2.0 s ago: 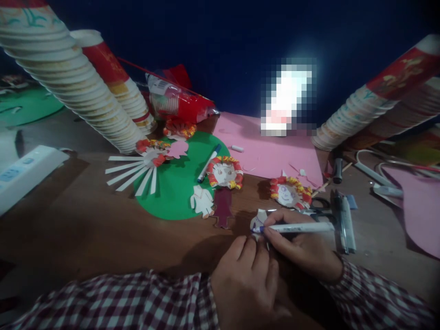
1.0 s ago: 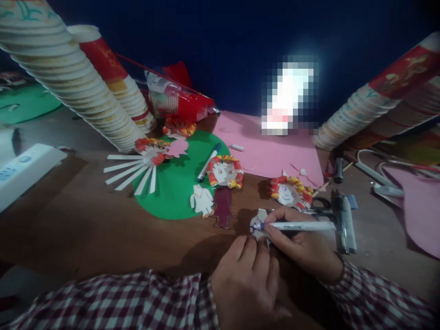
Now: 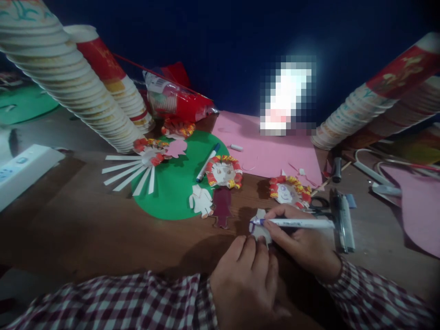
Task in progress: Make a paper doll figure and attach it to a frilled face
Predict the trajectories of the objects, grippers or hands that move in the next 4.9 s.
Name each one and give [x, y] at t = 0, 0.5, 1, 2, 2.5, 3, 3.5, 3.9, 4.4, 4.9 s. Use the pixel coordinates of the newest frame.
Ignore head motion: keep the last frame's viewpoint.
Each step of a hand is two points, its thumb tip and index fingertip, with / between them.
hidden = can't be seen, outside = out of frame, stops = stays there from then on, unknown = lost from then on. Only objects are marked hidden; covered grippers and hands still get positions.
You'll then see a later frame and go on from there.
white marker with purple tip: [294, 223] [294, 223] [293, 225] [296, 220] [313, 216] [304, 214] [299, 215] stops
left hand: [291, 289]/[272, 251] [297, 297]/[272, 251] [301, 301]/[272, 252] [304, 311]/[272, 251] [302, 309]/[273, 249] [305, 305]/[276, 247] [303, 306]/[275, 248] [302, 310]/[275, 248] [302, 310]/[276, 249] [298, 310]/[274, 248]
right hand: [266, 221]/[267, 223] [267, 221]/[266, 224] [265, 224]/[266, 228] [268, 217]/[269, 221] [282, 208]/[283, 214] [278, 213]/[276, 213] [272, 216]/[271, 216] [272, 215]/[271, 215] [273, 213]/[273, 215] [275, 212]/[273, 213]

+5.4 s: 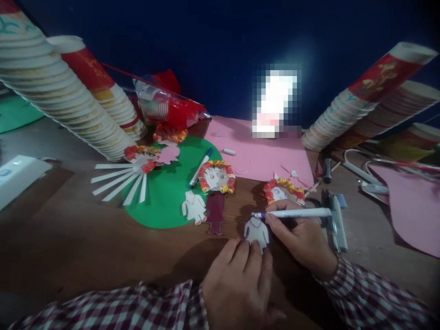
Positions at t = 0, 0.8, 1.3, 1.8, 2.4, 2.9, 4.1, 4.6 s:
white marker with purple tip: [292, 214] [292, 213] [309, 214] [309, 211] [308, 209] stops
left hand: [297, 316]/[269, 252] [297, 316]/[269, 253] [294, 317]/[269, 252] [276, 271]/[268, 247] [274, 266]/[264, 251] [278, 272]/[264, 251] [267, 257]/[264, 249] [267, 257]/[262, 250]
right hand: [269, 214]/[267, 215] [268, 213]/[267, 214] [283, 212]/[282, 213] [281, 210]/[281, 209] [281, 210]/[281, 211] stops

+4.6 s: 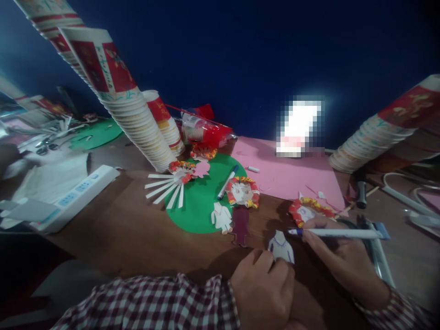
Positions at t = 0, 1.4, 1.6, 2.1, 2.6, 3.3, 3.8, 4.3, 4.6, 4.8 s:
white marker with purple tip: [335, 233] [332, 233] [333, 233] [329, 232] [327, 232] [327, 231] [327, 231] [327, 232] [342, 227] [354, 234]
white paper doll body with purple outline: [280, 249] [280, 249] [280, 249] [279, 247] [279, 247] [279, 248] [280, 247] [279, 248] [281, 248] [290, 252]
left hand: [294, 278]/[288, 270] outside/[293, 267] outside/[292, 268] outside/[292, 266] outside/[292, 265] outside/[293, 266] outside/[293, 267] outside/[292, 267] outside/[295, 265] [300, 276]/[297, 254]
right hand: [305, 232]/[305, 231] [305, 230]/[304, 231] [304, 230]/[303, 232] [302, 229]/[301, 232] [301, 230]/[300, 232] [301, 230]/[300, 231] [301, 231]/[301, 234] [302, 233]/[303, 236] [313, 226]/[314, 229] [320, 228]/[318, 226]

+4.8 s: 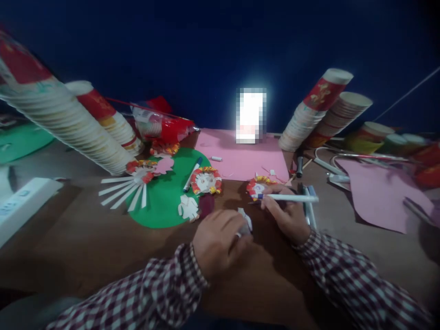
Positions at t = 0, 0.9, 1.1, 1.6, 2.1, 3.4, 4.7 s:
white marker with purple tip: [285, 197] [342, 236] [335, 232] [332, 224] [346, 222] [355, 231] [355, 231]
white paper doll body with purple outline: [245, 223] [241, 225] [241, 225] [244, 226] [261, 228] [273, 222] [267, 219]
paper face with red and yellow frill: [261, 188] [261, 188] [261, 188] [261, 188] [261, 188] [256, 177] [258, 193]
left hand: [249, 239]/[249, 223] [236, 214]/[228, 221] [239, 218]/[229, 223] [242, 219]/[233, 224] [259, 220]/[248, 227] [257, 175]/[253, 174] [266, 194]/[260, 184]
right hand: [264, 199]/[263, 198] [347, 225]/[326, 207] [340, 220]/[321, 205] [343, 218]/[319, 206] [334, 228]/[318, 212] [281, 218]/[276, 219] [272, 215]/[263, 209]

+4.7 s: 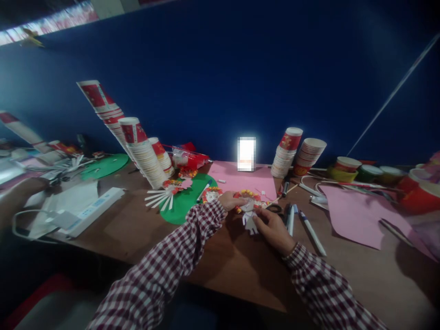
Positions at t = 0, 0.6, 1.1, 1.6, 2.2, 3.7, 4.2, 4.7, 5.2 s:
white paper doll body with purple outline: [250, 221] [244, 209] [246, 207] [259, 220] [262, 217] [255, 215] [255, 217] [257, 221] [258, 221]
paper face with red and yellow frill: [247, 204] [241, 194] [243, 192] [258, 201] [262, 198] [253, 196] [253, 197] [255, 199] [256, 200]
left hand: [250, 202]/[249, 198] [242, 188]/[243, 187] [245, 187]/[246, 186] [258, 203]/[259, 197] [257, 195]/[259, 190] [255, 200]/[246, 193] [255, 202]/[247, 194] [257, 205]/[250, 195] [257, 208]/[251, 195]
right hand: [253, 216]/[249, 214] [258, 210]/[255, 207] [259, 208]/[257, 204] [259, 209]/[259, 203] [264, 206]/[264, 202] [259, 204]/[260, 202] stops

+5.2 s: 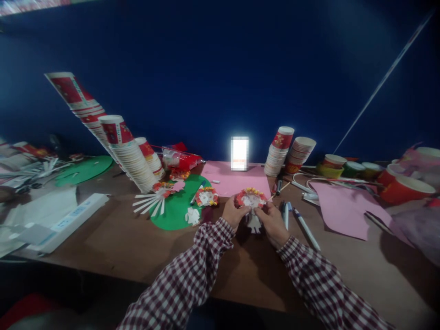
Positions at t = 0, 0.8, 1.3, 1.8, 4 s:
white paper doll body with purple outline: [254, 221] [254, 221] [253, 222] [242, 209] [235, 205]
paper face with red and yellow frill: [252, 200] [251, 199] [251, 200] [239, 190] [233, 187]
left hand: [253, 208]/[246, 195] [252, 209]/[246, 197] [253, 210]/[246, 197] [242, 198]/[234, 186] [236, 193]/[228, 184]

